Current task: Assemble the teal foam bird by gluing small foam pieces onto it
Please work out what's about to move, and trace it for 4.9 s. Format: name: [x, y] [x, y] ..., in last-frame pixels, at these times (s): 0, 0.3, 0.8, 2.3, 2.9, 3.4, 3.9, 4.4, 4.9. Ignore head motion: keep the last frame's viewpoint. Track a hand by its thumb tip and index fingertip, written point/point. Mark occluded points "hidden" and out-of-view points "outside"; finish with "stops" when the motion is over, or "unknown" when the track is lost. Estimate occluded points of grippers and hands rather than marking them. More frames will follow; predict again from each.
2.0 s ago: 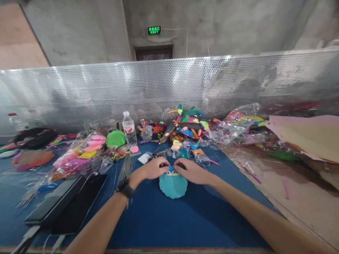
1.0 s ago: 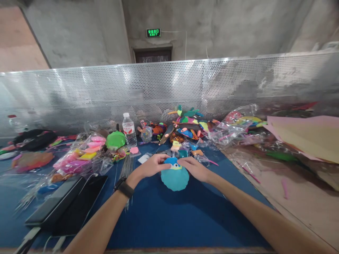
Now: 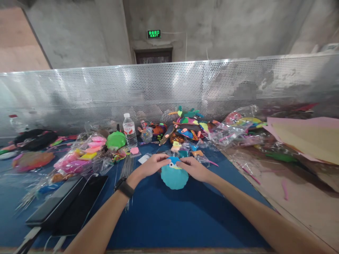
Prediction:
left hand: [172, 161]/[174, 162] [172, 161]/[174, 163] [171, 157]/[173, 164] [168, 159]/[171, 155] [170, 157]/[170, 158] [171, 156]/[170, 161] [170, 154]/[170, 159] [169, 153]/[168, 159] [180, 165]/[178, 162]
right hand: [176, 162]/[186, 170] [178, 157]/[185, 169] [176, 162]/[184, 169] [179, 157]/[174, 155] [177, 160]/[174, 155] [172, 166]/[173, 171] [176, 158]/[187, 168] [179, 157]/[176, 160] [176, 162]/[175, 166]

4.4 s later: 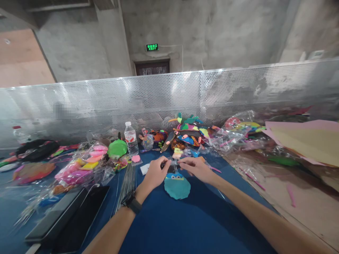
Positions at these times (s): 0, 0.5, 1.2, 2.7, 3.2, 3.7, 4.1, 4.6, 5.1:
left hand: [171, 160]/[170, 167] [182, 172]/[180, 170] [175, 165]/[174, 160] [181, 169]/[174, 170] [172, 160]/[170, 164] [171, 159]/[170, 166] [169, 157]/[167, 165] stops
right hand: [181, 164]/[178, 167] [178, 169]/[178, 173] [190, 150]/[192, 159] [181, 170]/[172, 165] [180, 171]/[172, 165] [177, 180]/[169, 166] [181, 169]/[172, 167] [175, 179]/[167, 168] [177, 175]/[168, 167]

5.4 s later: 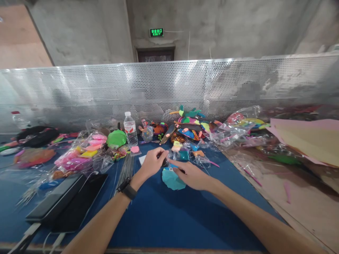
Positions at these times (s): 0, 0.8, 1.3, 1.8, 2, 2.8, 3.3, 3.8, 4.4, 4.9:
small clear bag of black pieces: [165, 160] [167, 161] [168, 160] [169, 162] [169, 163] [168, 161] [168, 161] [170, 162] [174, 170] [170, 161]
left hand: [168, 151]/[165, 159] [169, 151]/[167, 159] [169, 152]/[169, 158] [172, 154]/[172, 161] [173, 154]/[172, 161] [170, 152]/[170, 159] [170, 152]/[170, 160] [171, 152]/[167, 165] [175, 156]/[170, 171] [169, 149]/[163, 162]
right hand: [175, 168]/[166, 161] [178, 163]/[169, 162] [178, 165]/[168, 160] [175, 166]/[170, 170] [175, 167]/[175, 174] [176, 164]/[167, 161] [173, 170]/[166, 163] [176, 163]/[178, 166] [174, 169]/[179, 169] [175, 160]/[180, 164]

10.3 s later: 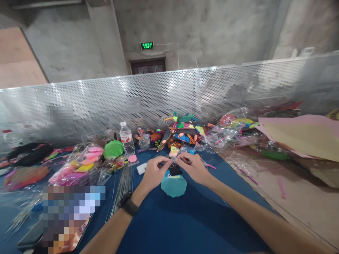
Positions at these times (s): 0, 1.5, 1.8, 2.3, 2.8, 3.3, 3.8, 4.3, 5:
small clear bag of black pieces: [174, 169] [141, 171] stops
left hand: [170, 161]/[172, 163] [168, 164]/[173, 167] [171, 162]/[176, 168] [173, 162]/[174, 172] [162, 159]/[164, 165] [158, 169]/[159, 170] [171, 162]/[175, 171] [175, 167]/[176, 171] [174, 164]/[176, 169]
right hand: [178, 159]/[178, 163] [174, 169]/[170, 166] [175, 166]/[170, 165] [174, 167]/[175, 171] [177, 164]/[178, 166] [174, 167]/[173, 168] [174, 165]/[179, 175] [175, 167]/[171, 166] [174, 167]/[169, 162]

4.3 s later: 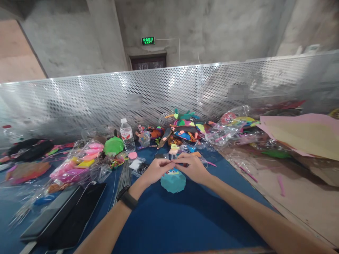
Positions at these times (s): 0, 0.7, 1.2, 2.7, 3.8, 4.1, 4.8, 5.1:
left hand: [176, 164]/[176, 169] [174, 161]/[176, 166] [174, 159]/[175, 167] [177, 176]/[173, 167] [173, 161]/[173, 168] [173, 161]/[175, 163] stops
right hand: [175, 164]/[171, 163] [175, 165]/[169, 159] [175, 164]/[171, 163] [175, 163]/[174, 161] [175, 162]/[177, 167] [176, 162]/[174, 165] stops

